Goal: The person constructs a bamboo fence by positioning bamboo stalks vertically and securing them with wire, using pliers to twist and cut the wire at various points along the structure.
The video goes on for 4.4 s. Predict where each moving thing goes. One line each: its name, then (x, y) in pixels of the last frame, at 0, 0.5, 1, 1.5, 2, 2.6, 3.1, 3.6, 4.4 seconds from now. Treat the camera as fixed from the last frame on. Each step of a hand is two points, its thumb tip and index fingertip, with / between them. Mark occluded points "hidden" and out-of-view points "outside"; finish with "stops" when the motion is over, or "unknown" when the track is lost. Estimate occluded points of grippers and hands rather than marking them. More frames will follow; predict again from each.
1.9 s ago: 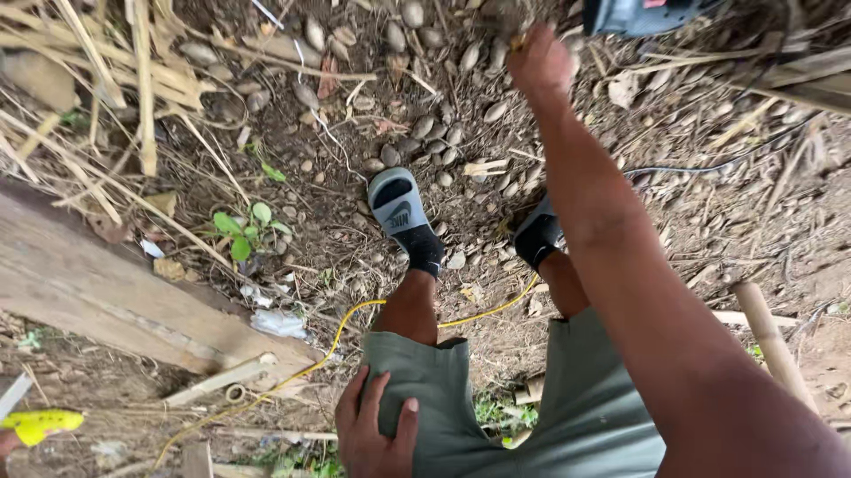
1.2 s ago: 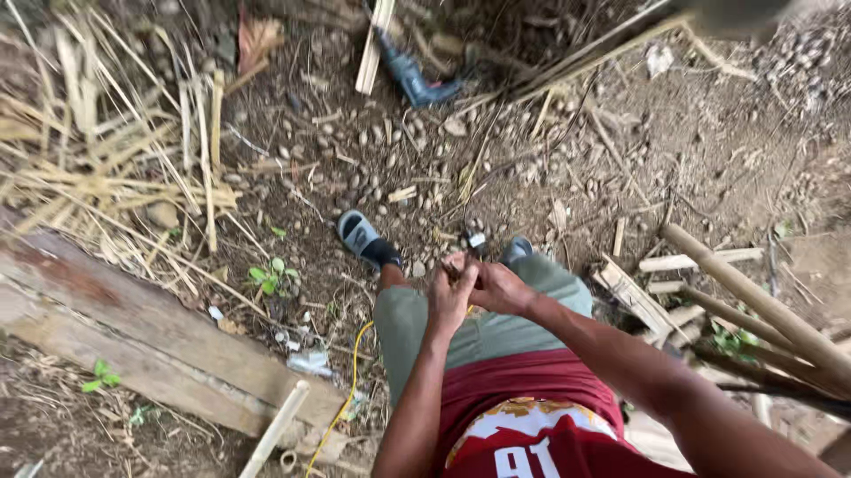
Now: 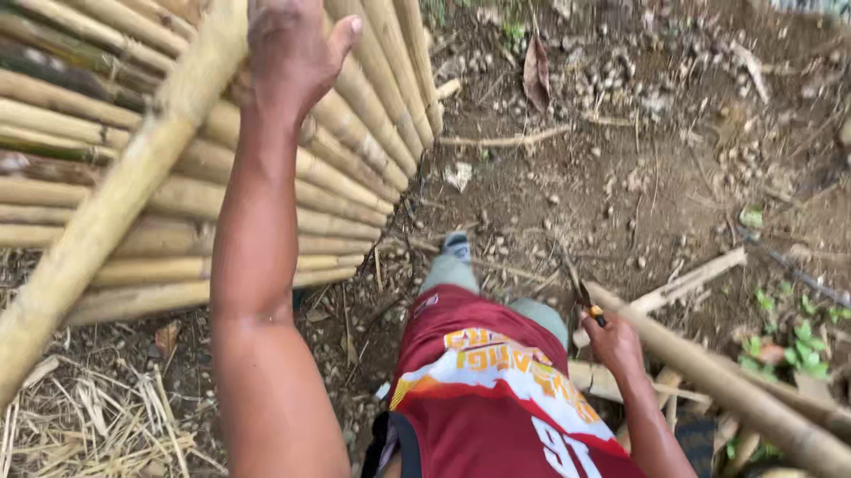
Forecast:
yellow and black handled pliers: (586, 300) (559, 52) outside outside outside outside outside outside outside
right hand: (584, 314)/(593, 325) (567, 51)/(566, 56) outside outside outside outside outside outside outside

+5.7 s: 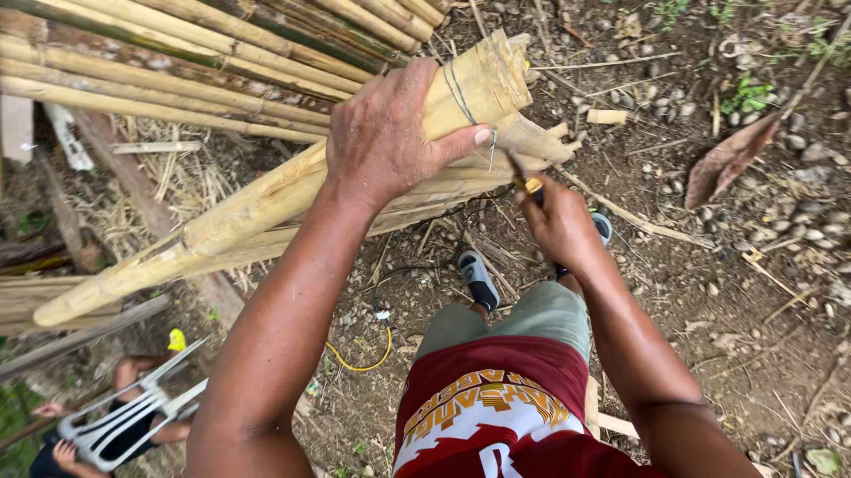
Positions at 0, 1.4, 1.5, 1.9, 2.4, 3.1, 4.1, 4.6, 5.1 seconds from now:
yellow and black handled pliers: (527, 182) (515, 177) (521, 171) (527, 160) (515, 154) (495, 165) (581, 137) (508, 199) (554, 149)
left hand: (490, 140)/(433, 77) (484, 135)/(434, 57) (483, 134)/(435, 54) (483, 132)/(449, 78) (479, 133)/(444, 84) (474, 138)/(437, 80) (493, 156)/(431, 79) (491, 136)/(429, 74) (487, 146)/(428, 95)
right hand: (511, 205)/(521, 194) (505, 196)/(508, 191) (515, 189)/(523, 178) (525, 176)/(553, 168) (511, 159)/(526, 166) (489, 160)/(484, 181) (563, 160)/(596, 178) (520, 200)/(498, 232) (577, 163)/(594, 153)

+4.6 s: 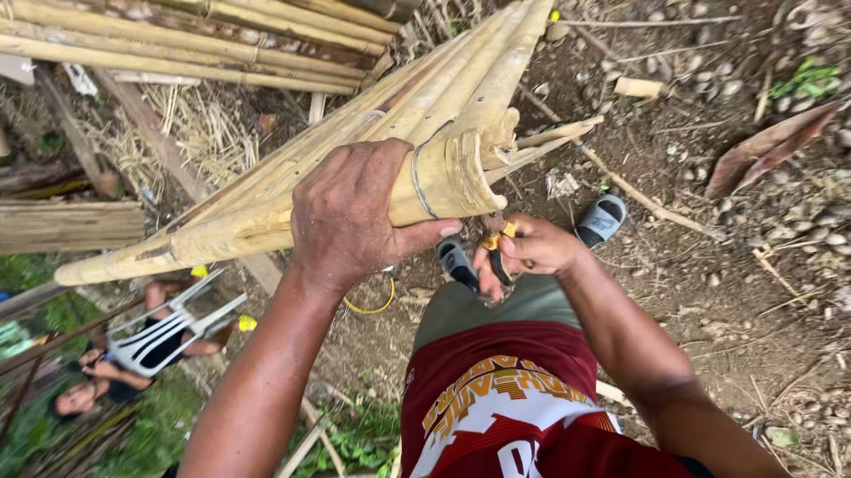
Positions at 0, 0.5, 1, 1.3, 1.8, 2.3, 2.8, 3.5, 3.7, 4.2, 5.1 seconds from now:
yellow and black handled pliers: (497, 242) (548, 209) (547, 201) (554, 193) (563, 184) (550, 190) (498, 223) (508, 232) (509, 213) (493, 210) (494, 227)
left hand: (467, 231)/(407, 151) (463, 238)/(406, 169) (480, 227)/(436, 147) (478, 230)/(431, 150) (483, 228)/(433, 148) (480, 233)/(423, 148) (473, 233)/(413, 166) (467, 241)/(424, 165) (469, 238)/(424, 161) (469, 233)/(426, 154) (469, 228)/(432, 146)
right hand: (508, 249)/(485, 270) (569, 231)/(590, 219) (559, 232)/(605, 217) (571, 221)/(614, 216) (587, 195)/(628, 169) (565, 204)/(612, 195) (476, 239)/(476, 248) (483, 236)/(477, 221) (489, 220)/(517, 202) (478, 206)/(520, 208) (468, 227)/(473, 238)

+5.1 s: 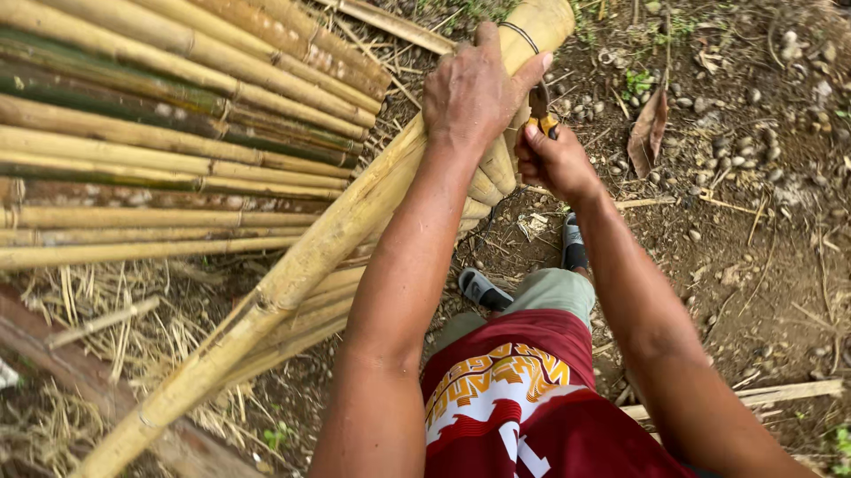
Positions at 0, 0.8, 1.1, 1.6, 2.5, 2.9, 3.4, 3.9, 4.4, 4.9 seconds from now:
yellow and black handled pliers: (541, 117) (558, 110) (553, 119) (551, 113) (558, 95) (545, 97) (529, 131) (529, 137) (587, 110) (560, 80)
left hand: (544, 59)/(483, 41) (551, 57)/(485, 39) (552, 60)/(484, 40) (541, 71)/(477, 54) (542, 70)/(476, 52) (545, 65)/(479, 56) (541, 65)/(476, 52) (530, 63)/(487, 21) (542, 58)/(485, 6) (546, 61)/(492, 6)
right hand: (522, 128)/(526, 149) (547, 132)/(553, 149) (549, 126)/(535, 149) (560, 105)/(551, 134) (575, 115)/(563, 66) (559, 104)/(549, 71) (516, 134)/(511, 154) (534, 129)/(505, 145) (604, 109)/(611, 91) (581, 78)/(593, 22)

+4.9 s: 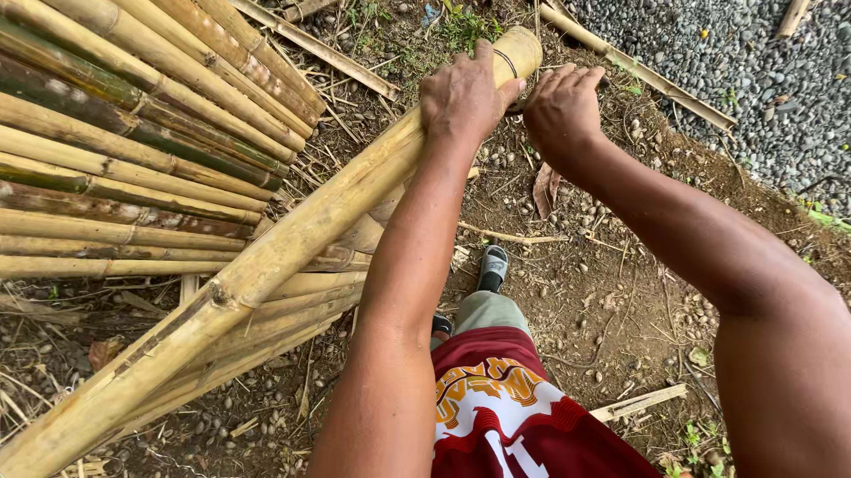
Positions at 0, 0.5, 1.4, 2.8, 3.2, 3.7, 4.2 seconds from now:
yellow and black handled pliers: (521, 109) (526, 116) (494, 136) (479, 152) (498, 149) (511, 138) (515, 108)
right hand: (539, 109)/(549, 67) (534, 116)/(550, 112) (477, 149)/(478, 145) (468, 147)/(461, 163) (507, 140)/(485, 151) (508, 171)/(519, 140) (557, 102)/(525, 97)

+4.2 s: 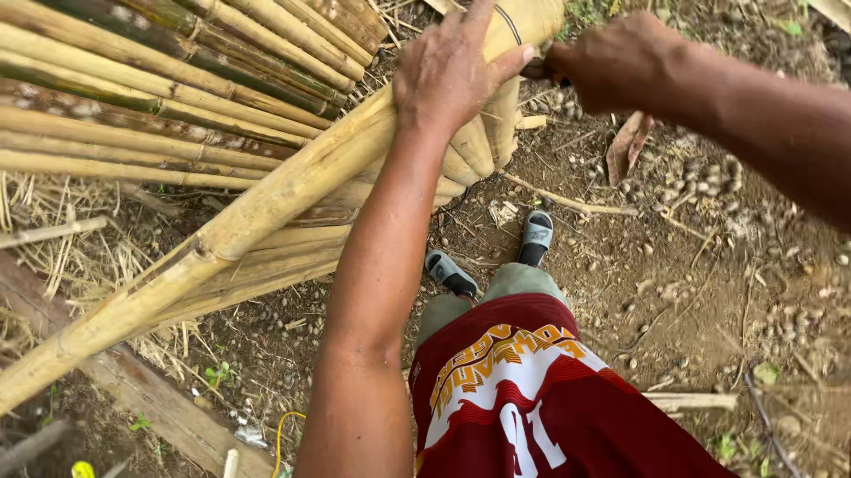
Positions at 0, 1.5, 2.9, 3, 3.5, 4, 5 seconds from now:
yellow and black handled pliers: (548, 69) (565, 69) (515, 113) (509, 117) (513, 118) (496, 133) (498, 125)
left hand: (529, 56)/outside (536, 54)/outside (530, 54)/(485, 12) (527, 53)/(482, 7) (521, 80)/outside (518, 75)/outside (518, 76)/(481, 15)
right hand: (601, 67)/(565, 55) (606, 59)/(593, 34) (495, 117)/(496, 130) (487, 118)/(487, 132) (495, 117)/(496, 122) (505, 130)/(483, 155) (488, 137)/(520, 110)

